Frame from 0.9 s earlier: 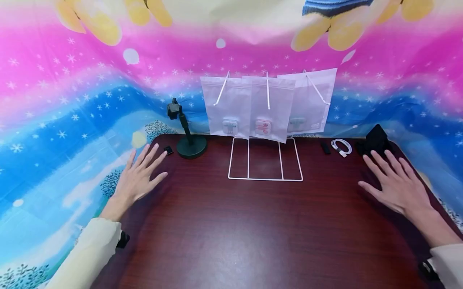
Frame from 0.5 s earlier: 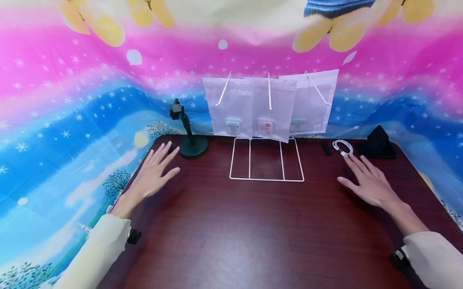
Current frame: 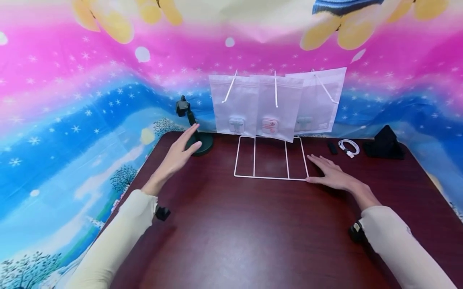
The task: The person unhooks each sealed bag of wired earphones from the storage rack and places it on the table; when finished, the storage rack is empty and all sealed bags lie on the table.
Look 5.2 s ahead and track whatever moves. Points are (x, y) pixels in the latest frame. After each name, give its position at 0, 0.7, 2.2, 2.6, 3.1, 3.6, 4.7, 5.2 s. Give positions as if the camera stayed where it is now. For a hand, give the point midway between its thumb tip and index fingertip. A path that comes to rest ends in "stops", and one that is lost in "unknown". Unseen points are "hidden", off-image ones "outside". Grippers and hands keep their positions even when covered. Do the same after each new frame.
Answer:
white sealed bag with blue earphones: (235, 106) (235, 106) (234, 107) (233, 114) (230, 122) (228, 131) (206, 158) (205, 166)
left hand: (196, 134) (212, 106) (213, 85) (210, 91) (206, 100) (202, 107) (181, 133) (180, 138)

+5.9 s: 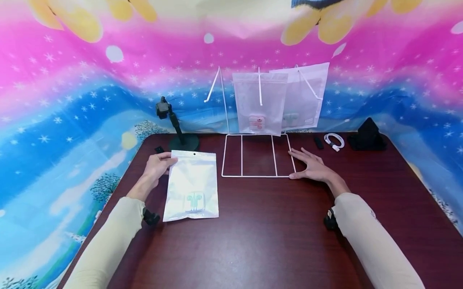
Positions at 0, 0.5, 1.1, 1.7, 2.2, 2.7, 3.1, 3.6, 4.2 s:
white sealed bag with blue earphones: (192, 185) (196, 189) (201, 191) stops
white sealed bag with pink earphones: (260, 104) (260, 104) (260, 104) (260, 104) (260, 104) (260, 103) (259, 105) (259, 118) (260, 134)
left hand: (173, 156) (179, 161) (175, 146) (200, 110) (221, 91) (234, 83) (236, 87) (235, 95) (233, 108)

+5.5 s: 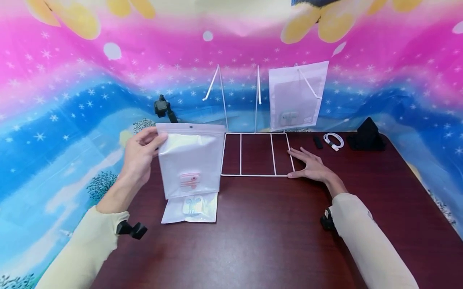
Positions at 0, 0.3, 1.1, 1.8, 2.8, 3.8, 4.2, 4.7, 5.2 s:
white sealed bag with pink earphones: (190, 160) (164, 164) (123, 172) (134, 187) (146, 191) (142, 191) stops
left hand: (164, 131) (135, 134) (91, 144) (112, 156) (138, 154) (220, 158) stops

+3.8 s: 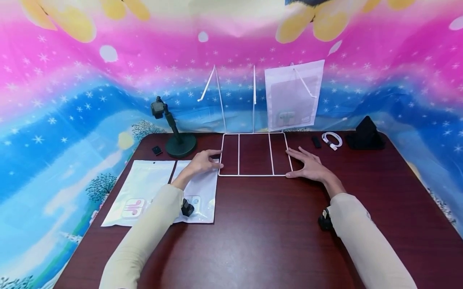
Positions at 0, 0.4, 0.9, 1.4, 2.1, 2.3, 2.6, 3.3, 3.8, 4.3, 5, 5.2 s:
white sealed bag with green earphones: (293, 96) (293, 96) (293, 96) (293, 96) (292, 96) (292, 98) (292, 99) (302, 119) (312, 135) (319, 141) (331, 169) (333, 173)
right hand: (282, 162) (283, 162) (283, 161) (306, 106) (315, 82) (315, 83) (311, 87) (315, 88) (331, 100) (342, 105) (348, 135) (347, 137)

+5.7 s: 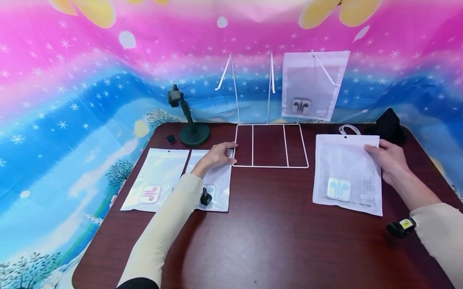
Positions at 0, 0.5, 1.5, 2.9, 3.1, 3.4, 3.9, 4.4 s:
white sealed bag with green earphones: (348, 173) (342, 179) stops
white sealed bag with black earphones: (313, 85) (313, 85) (313, 85) (313, 88) (317, 92) (323, 101) (332, 114) hidden
right hand: (363, 142) (355, 149) (360, 118) (334, 64) unknown

